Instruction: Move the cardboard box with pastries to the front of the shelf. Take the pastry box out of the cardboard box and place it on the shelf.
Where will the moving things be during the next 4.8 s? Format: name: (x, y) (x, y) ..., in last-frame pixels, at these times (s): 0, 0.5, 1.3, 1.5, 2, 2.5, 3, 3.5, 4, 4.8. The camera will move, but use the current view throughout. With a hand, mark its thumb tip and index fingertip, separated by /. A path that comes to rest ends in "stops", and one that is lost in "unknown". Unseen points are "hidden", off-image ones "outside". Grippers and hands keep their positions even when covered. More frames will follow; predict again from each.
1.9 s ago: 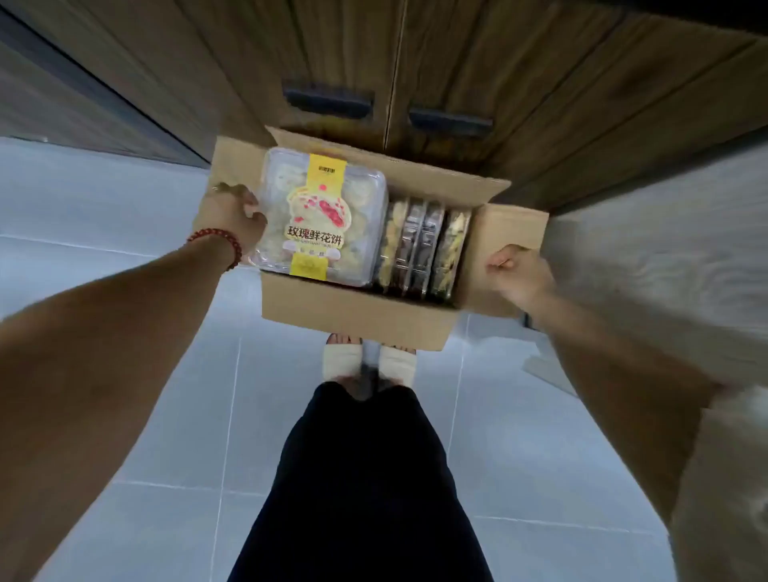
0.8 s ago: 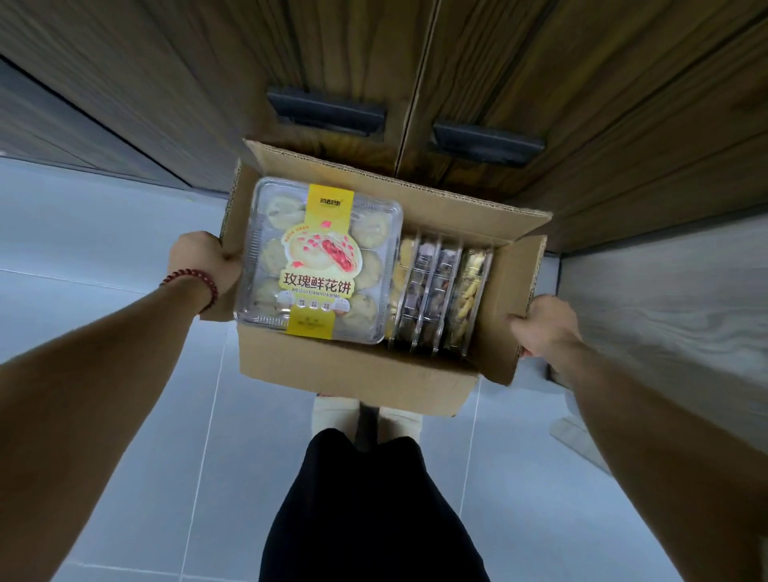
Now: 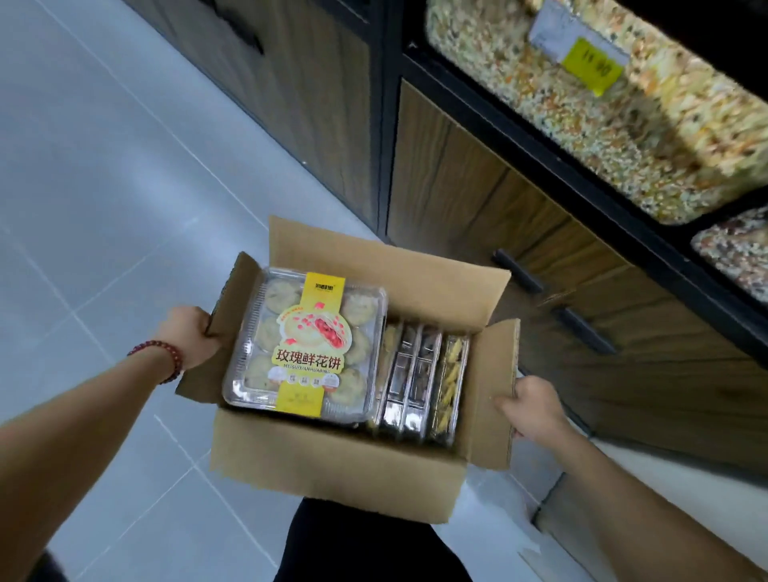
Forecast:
open cardboard box: (354, 372) (113, 365) outside outside outside outside outside outside stops
yellow-label pastry box: (310, 346) outside outside outside outside outside outside outside outside outside
left hand: (221, 336)/(200, 349) outside outside outside outside outside outside outside outside outside
right hand: (504, 403)/(510, 419) (264, 240)/(275, 241) outside outside outside outside outside outside outside outside

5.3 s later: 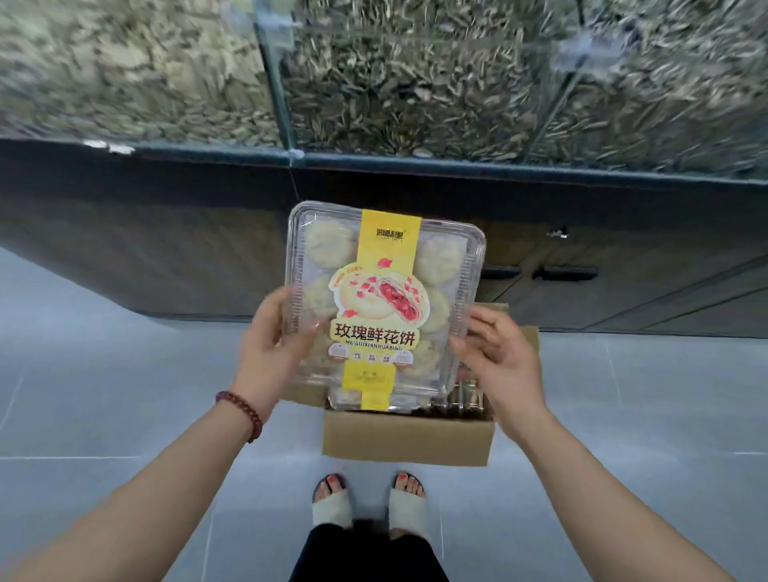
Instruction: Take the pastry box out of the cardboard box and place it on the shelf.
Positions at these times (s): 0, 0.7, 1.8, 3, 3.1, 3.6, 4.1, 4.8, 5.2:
yellow-label pastry box: (382, 306) hidden outside outside outside stops
yellow-label pastry box: (374, 402) (374, 402) (374, 402) (374, 402) (374, 402) (374, 402) (374, 402) (375, 350) (374, 354)

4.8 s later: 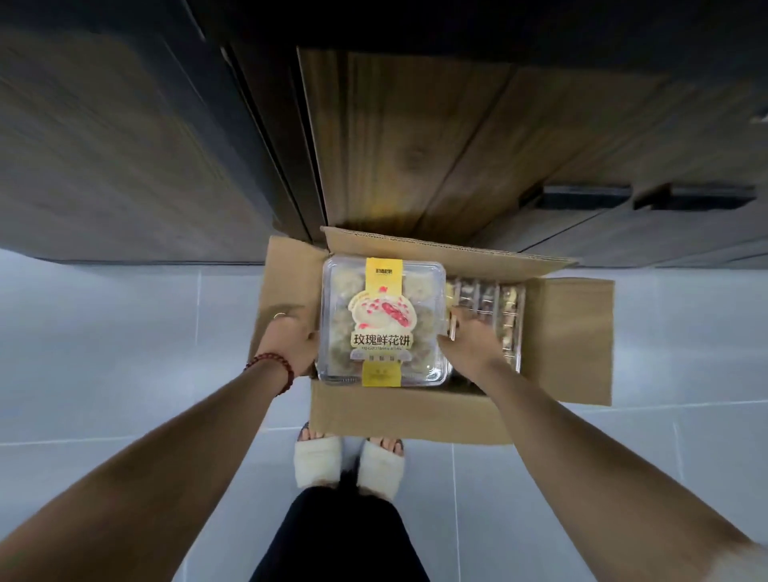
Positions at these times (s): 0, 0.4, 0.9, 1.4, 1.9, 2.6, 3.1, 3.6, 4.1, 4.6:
left hand: (311, 328)/(305, 340) (324, 331)/(324, 339) (286, 329)/(299, 320) unknown
right hand: (442, 335)/(447, 313) (418, 335)/(427, 326) (461, 329)/(464, 324) unknown

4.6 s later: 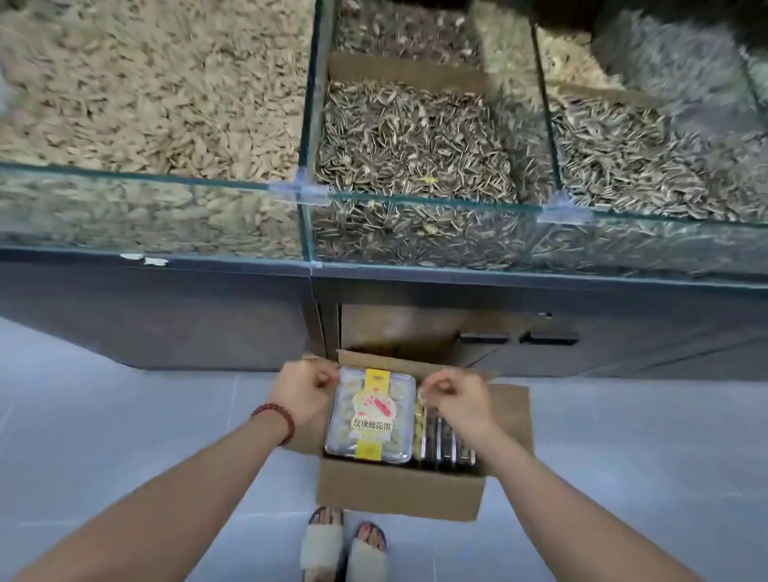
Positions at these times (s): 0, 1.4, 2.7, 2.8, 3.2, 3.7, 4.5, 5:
yellow-label pastry box: (372, 415) (374, 419) hidden hidden outside outside outside outside
left hand: (323, 385)/(336, 389) (325, 444)/(329, 430) outside outside outside outside outside outside
right hand: (428, 395)/(422, 392) (416, 427)/(418, 429) outside outside outside outside outside outside

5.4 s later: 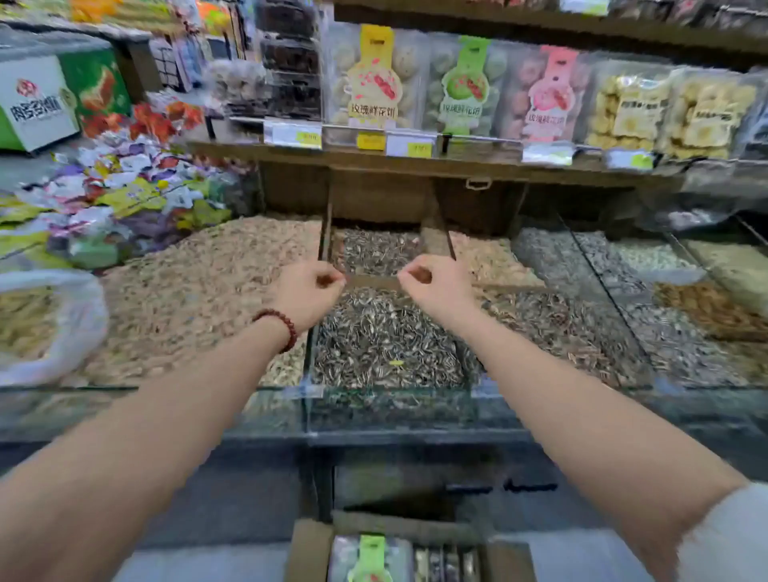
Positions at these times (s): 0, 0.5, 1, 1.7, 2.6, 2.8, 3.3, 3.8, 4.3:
green-label pastry box: (371, 564) (371, 564) (371, 564) (359, 579) outside outside (599, 262) (549, 104) (530, 46)
left hand: (340, 280)/(344, 283) (352, 528)/(357, 533) outside outside (351, 571)/(354, 554) (380, 536)/(382, 521) (448, 281)/(449, 259) (436, 133)/(441, 109) (448, 68)/(451, 49)
right hand: (400, 272)/(396, 281) (411, 524)/(401, 527) outside outside outside/(472, 581) (532, 556)/(532, 552) (675, 298)/(681, 296) (627, 142)/(629, 142) (586, 75)/(587, 77)

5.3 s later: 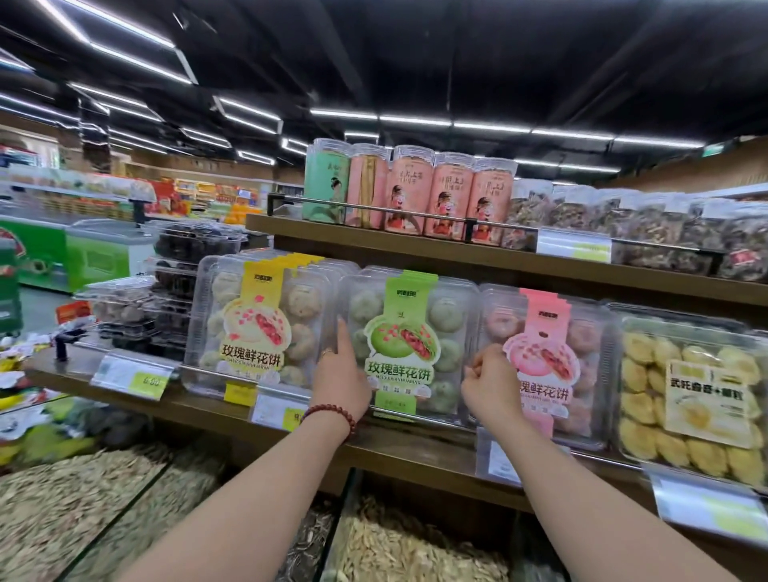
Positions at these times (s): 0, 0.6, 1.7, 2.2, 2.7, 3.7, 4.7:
left hand: (358, 370)/(335, 315) (373, 385)/(371, 373) unknown

